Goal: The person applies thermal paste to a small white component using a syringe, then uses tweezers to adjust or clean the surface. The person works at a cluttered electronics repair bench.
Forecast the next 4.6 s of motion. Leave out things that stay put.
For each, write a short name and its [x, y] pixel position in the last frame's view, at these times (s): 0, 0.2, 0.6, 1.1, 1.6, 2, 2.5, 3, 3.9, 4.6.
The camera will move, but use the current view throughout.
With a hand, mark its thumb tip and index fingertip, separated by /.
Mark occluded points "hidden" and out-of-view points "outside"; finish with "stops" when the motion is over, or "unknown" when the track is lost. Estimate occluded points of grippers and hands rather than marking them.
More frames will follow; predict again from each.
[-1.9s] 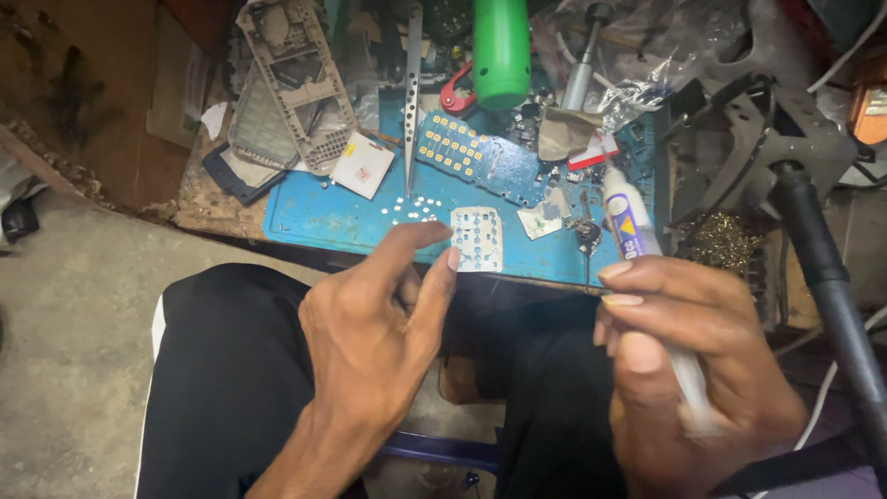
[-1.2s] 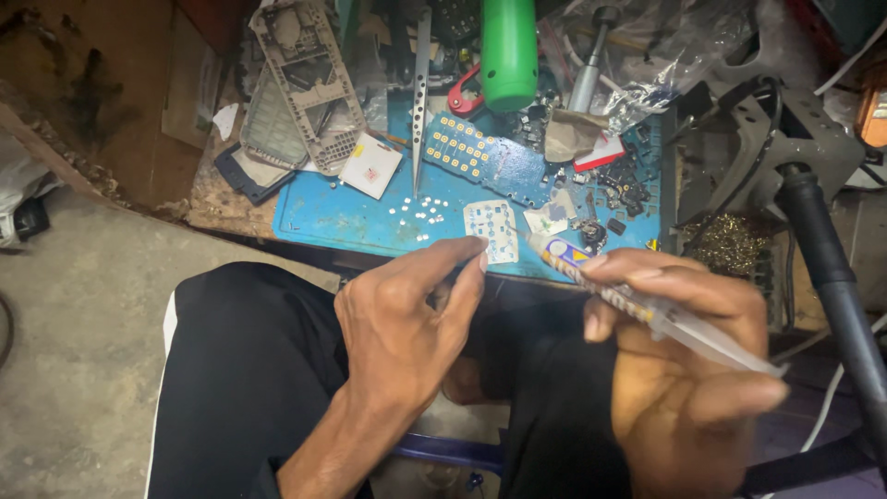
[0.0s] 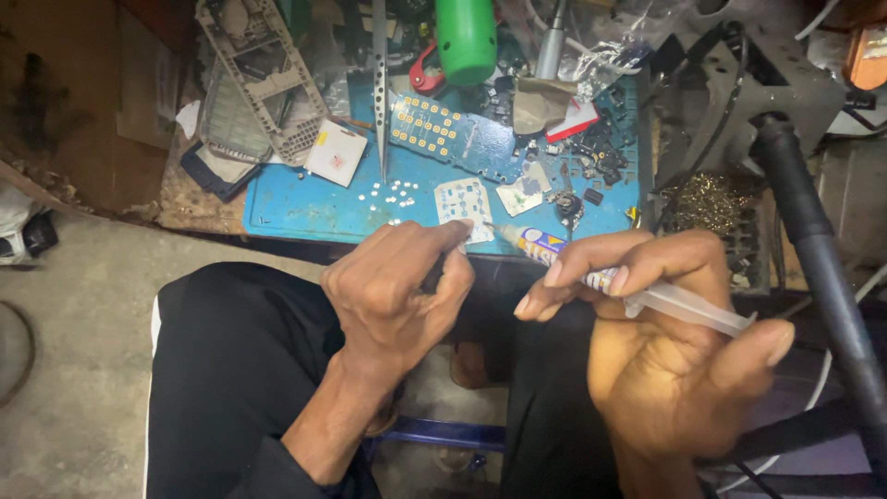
flux paste syringe: [613, 281] [613, 281] [615, 284] [602, 310] [608, 315] [597, 314] [616, 305] [626, 313] [571, 326] [592, 287]
left hand: [454, 243]/[462, 225] [455, 245]/[463, 230] [453, 243]/[463, 228] [452, 245]/[457, 230] [462, 240]/[460, 221] [558, 270]/[535, 233] [507, 256]/[506, 229] [569, 171]/[588, 112] [534, 265]/[503, 181] [436, 251]/[424, 219]
right hand: [795, 335]/[621, 286] [794, 335]/[622, 284] [804, 355]/[611, 281] [635, 349]/[590, 295] [609, 325]/[629, 295] [591, 325]/[613, 288] [629, 312]/[651, 280] [630, 320]/[656, 287] [563, 333]/[603, 260] [672, 359]/[589, 255]

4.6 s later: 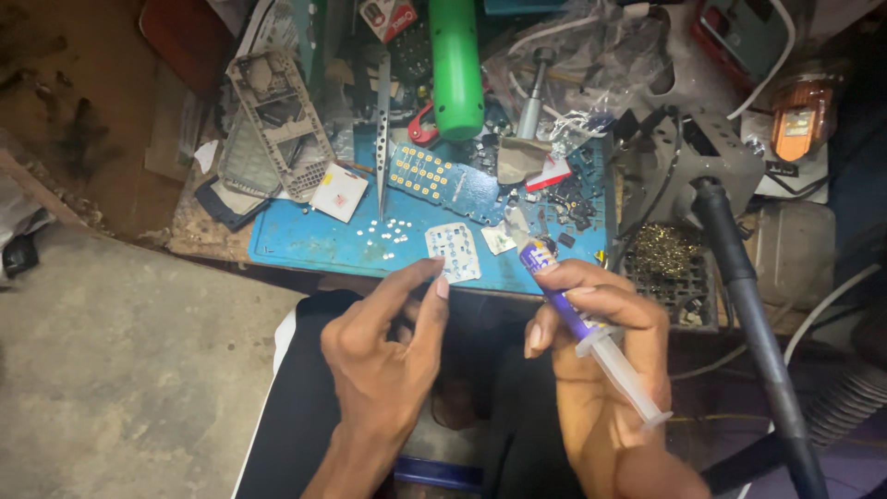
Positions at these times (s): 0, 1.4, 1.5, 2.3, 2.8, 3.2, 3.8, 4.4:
flux paste syringe: [582, 326] [563, 323] [560, 320] [590, 334] [569, 337] [570, 336] [590, 337] [562, 340]
left hand: [441, 286]/[431, 257] [455, 275]/[454, 258] [455, 274]/[452, 255] [449, 278]/[448, 261] [449, 278]/[449, 258] [448, 277]/[450, 258] [440, 277]/[452, 261] [452, 280]/[457, 256]
right hand: [651, 392]/[580, 297] [708, 348]/[582, 335] [709, 338]/[581, 332] [774, 409]/[623, 351] [724, 390]/[600, 350] [722, 378]/[603, 349] [747, 414]/[625, 352] [710, 415]/[591, 352]

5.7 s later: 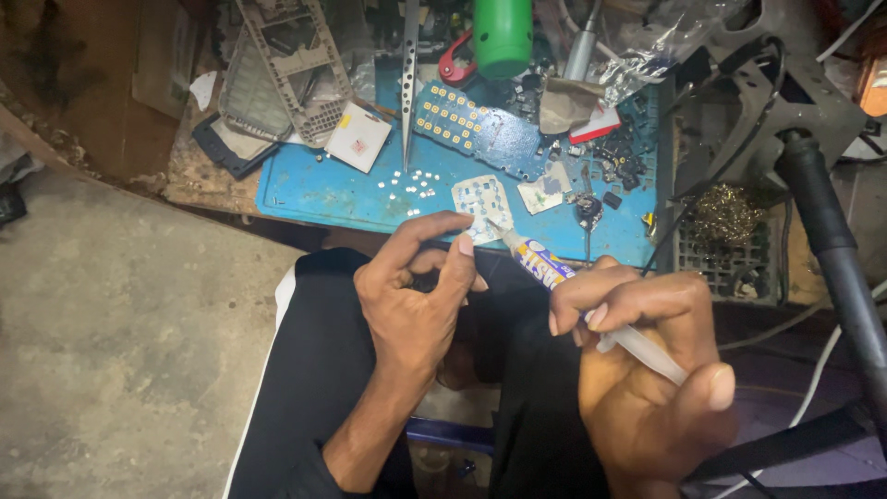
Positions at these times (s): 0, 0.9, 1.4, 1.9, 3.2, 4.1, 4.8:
flux paste syringe: [578, 297] [571, 294] [578, 288] [580, 296] [592, 300] [604, 310] [601, 321]
right hand: [747, 380]/[610, 314] [721, 342]/[594, 308] [747, 357]/[613, 300] [751, 360]/[616, 307] [771, 382]/[639, 301] [784, 404]/[649, 315] [781, 418]/[641, 324]

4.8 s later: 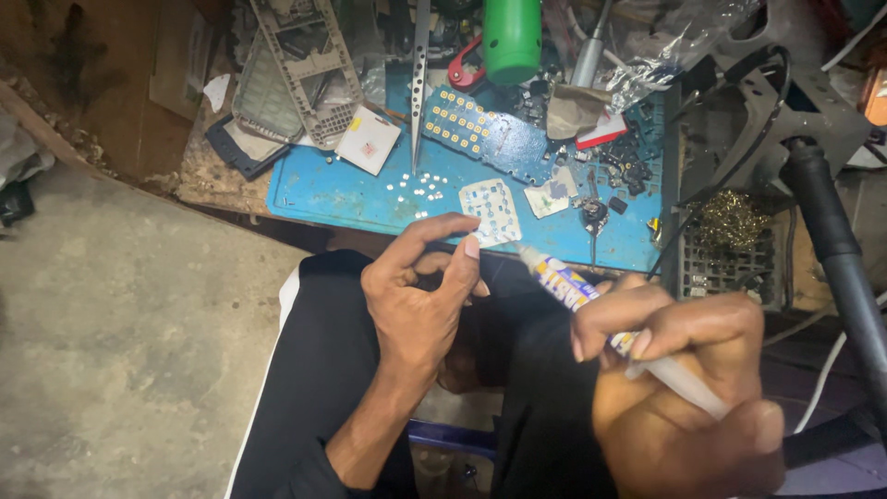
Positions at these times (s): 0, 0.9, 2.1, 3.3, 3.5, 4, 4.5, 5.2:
flux paste syringe: [610, 324] [606, 312] [597, 311] [600, 306] [596, 305] [604, 305] [607, 311] [584, 308]
right hand: [793, 423]/[649, 328] [793, 378]/[644, 309] [778, 384]/[643, 309] [776, 352]/[648, 299] [765, 353]/[645, 293] [779, 372]/[652, 302] [796, 374]/[664, 310] [755, 377]/[635, 302]

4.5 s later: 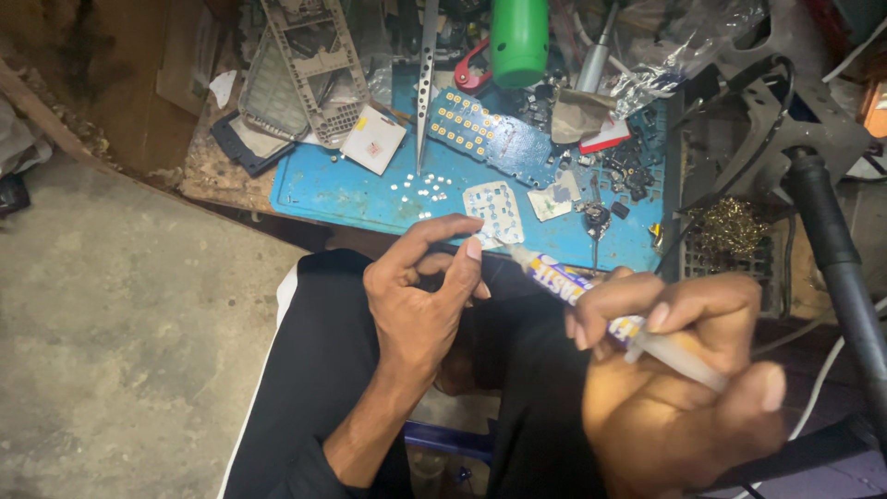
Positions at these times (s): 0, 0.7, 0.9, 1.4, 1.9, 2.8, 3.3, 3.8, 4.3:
flux paste syringe: [610, 316] [588, 312] [585, 313] [578, 313] [573, 312] [586, 304] [601, 306] [604, 321] [597, 327]
right hand: [798, 382]/[666, 316] [759, 384]/[638, 308] [752, 386]/[634, 313] [737, 375]/[622, 308] [729, 362]/[613, 317] [762, 363]/[637, 297] [777, 374]/[649, 300] [783, 370]/[649, 319] [786, 389]/[651, 320]

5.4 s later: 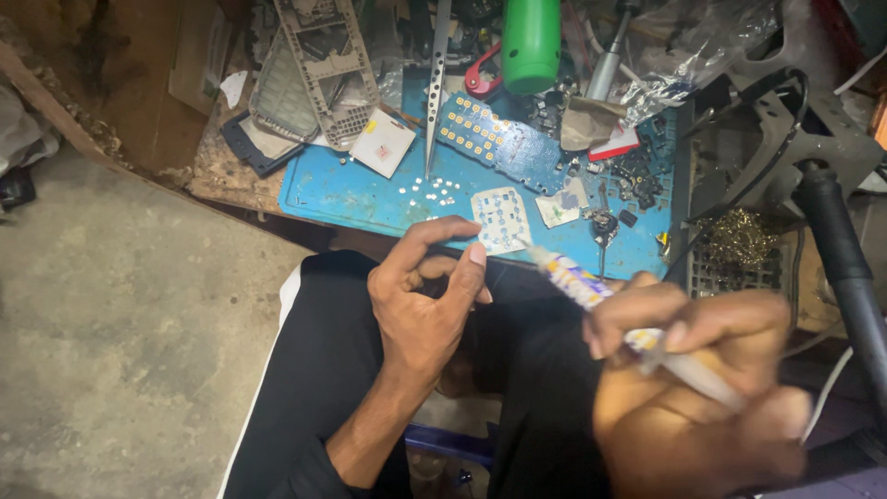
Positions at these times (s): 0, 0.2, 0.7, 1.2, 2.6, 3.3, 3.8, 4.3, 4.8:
flux paste syringe: [625, 323] [607, 327] [600, 325] [596, 329] [604, 318] [587, 302] [676, 291] [657, 263] [660, 210]
right hand: [816, 418]/[678, 323] [800, 411]/[666, 323] [774, 403]/[653, 325] [777, 407]/[647, 329] [769, 406]/[654, 320] [740, 384]/[634, 305] [808, 424]/[714, 310] [697, 370]/[668, 269] [634, 297]/[653, 237]

